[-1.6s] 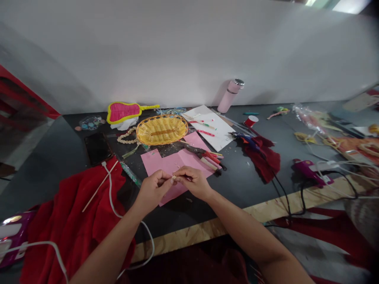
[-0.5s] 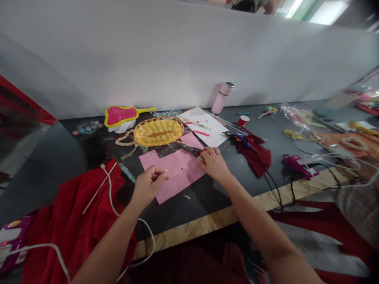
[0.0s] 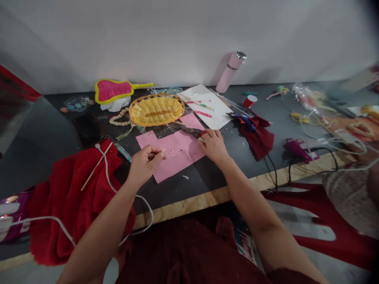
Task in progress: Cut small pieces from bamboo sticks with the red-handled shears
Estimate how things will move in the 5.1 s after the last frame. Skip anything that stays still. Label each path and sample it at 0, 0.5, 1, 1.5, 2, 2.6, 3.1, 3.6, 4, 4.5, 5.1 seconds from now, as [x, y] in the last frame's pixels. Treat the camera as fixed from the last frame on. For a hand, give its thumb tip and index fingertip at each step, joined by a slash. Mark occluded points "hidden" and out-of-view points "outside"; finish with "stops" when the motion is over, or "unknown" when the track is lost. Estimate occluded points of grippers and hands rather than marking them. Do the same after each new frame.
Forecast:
red-handled shears: [198, 134] [199, 125] [176, 148] [180, 148] [180, 150] [181, 145] [182, 146] stops
right hand: [200, 140]/[200, 137] [197, 139]/[194, 134] [186, 155]/[179, 149] [186, 157]/[180, 152] [188, 159]/[177, 143] [190, 157]/[179, 139] [190, 158]/[178, 142] [191, 155]/[181, 137] [192, 157]/[180, 140] [192, 156]/[181, 139] [192, 157]/[181, 143]

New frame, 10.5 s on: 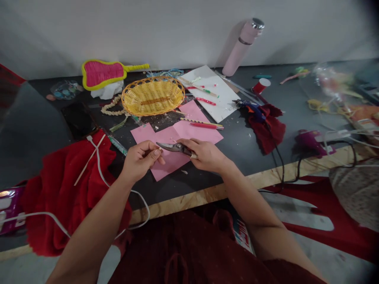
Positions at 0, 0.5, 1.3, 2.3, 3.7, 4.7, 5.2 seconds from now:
red-handled shears: [180, 148] [199, 126] [201, 132] stops
short bamboo stick: [160, 150] [161, 147] [163, 149] [162, 148] [156, 141] [162, 146] [165, 149]
yellow wicker basket: [153, 96] [153, 96] [144, 93] [146, 86] [151, 84] stops
left hand: [162, 150]/[160, 154] [165, 151]/[165, 148] [165, 153]/[167, 153] [162, 152]/[165, 153] [157, 145]/[158, 140] [164, 149]/[166, 146] [165, 151]/[168, 153]
right hand: [192, 155]/[178, 140] [196, 135]/[202, 121] [165, 106]/[163, 106] [150, 112]/[150, 112] [192, 128]/[185, 125] [170, 146]/[166, 147] [167, 150]/[168, 151]

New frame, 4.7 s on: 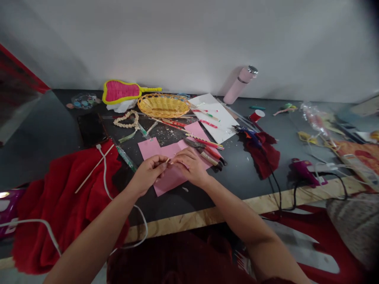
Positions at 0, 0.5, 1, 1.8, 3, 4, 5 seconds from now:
red-handled shears: [204, 151] [204, 151] [204, 151] [203, 146] [195, 146] [199, 149] [199, 149]
left hand: [170, 164]/[171, 162] [172, 167]/[173, 169] [172, 168]/[171, 171] [166, 159]/[166, 165] [175, 167]/[174, 172] [173, 166]/[173, 167] [172, 167]/[174, 168]
right hand: [176, 162]/[172, 162] [173, 166]/[174, 166] [175, 167]/[172, 166] [206, 150]/[205, 152] [187, 156]/[183, 151] [175, 166]/[174, 166] [176, 166]/[174, 167]

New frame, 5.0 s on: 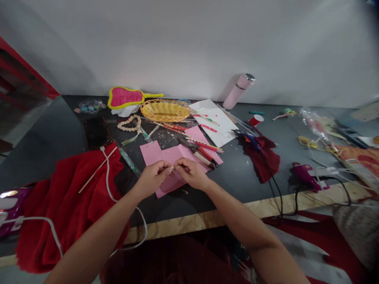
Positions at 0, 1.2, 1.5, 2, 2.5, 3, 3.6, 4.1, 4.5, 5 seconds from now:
red-handled shears: [197, 152] [197, 152] [197, 152] [197, 152] [197, 152] [197, 152] [197, 152] [199, 150] [199, 150] [220, 133]
short bamboo stick: [172, 167] [173, 168] [173, 168] [173, 168] [173, 169] [166, 161] stops
left hand: [172, 169]/[174, 170] [174, 170]/[175, 171] [175, 170]/[176, 171] [175, 170]/[176, 172] [174, 171]/[177, 172] [167, 163]/[167, 164] stops
right hand: [176, 167]/[173, 169] [175, 169]/[172, 167] [175, 170]/[173, 168] [175, 170]/[173, 169] [175, 169]/[173, 169] [180, 162]/[176, 162] [203, 152]/[206, 151] [198, 156]/[205, 152] [197, 158]/[203, 158] [209, 146]/[209, 141]

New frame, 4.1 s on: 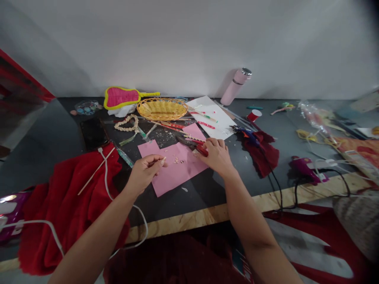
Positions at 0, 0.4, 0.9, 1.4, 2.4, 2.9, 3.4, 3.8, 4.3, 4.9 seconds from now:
red-handled shears: [196, 148] [196, 147] [215, 130] [180, 151] [174, 157] [174, 157] [175, 157] stops
short bamboo stick: [163, 159] [164, 158] [164, 159] [156, 152] [159, 159] [159, 160] [161, 159] stops
left hand: [164, 160]/[165, 159] [165, 160]/[165, 160] [165, 161]/[166, 161] [157, 155]/[158, 154] [162, 160]/[163, 163] [162, 160]/[164, 163] [164, 160]/[163, 160] [163, 162]/[162, 165] stops
right hand: [196, 154]/[203, 149] [195, 155]/[201, 156] [206, 143]/[207, 138] [194, 164]/[183, 153] [190, 169]/[177, 160] [183, 166]/[176, 149] [185, 164]/[177, 150] [187, 164]/[177, 148] [186, 164]/[177, 150] [189, 164]/[178, 147]

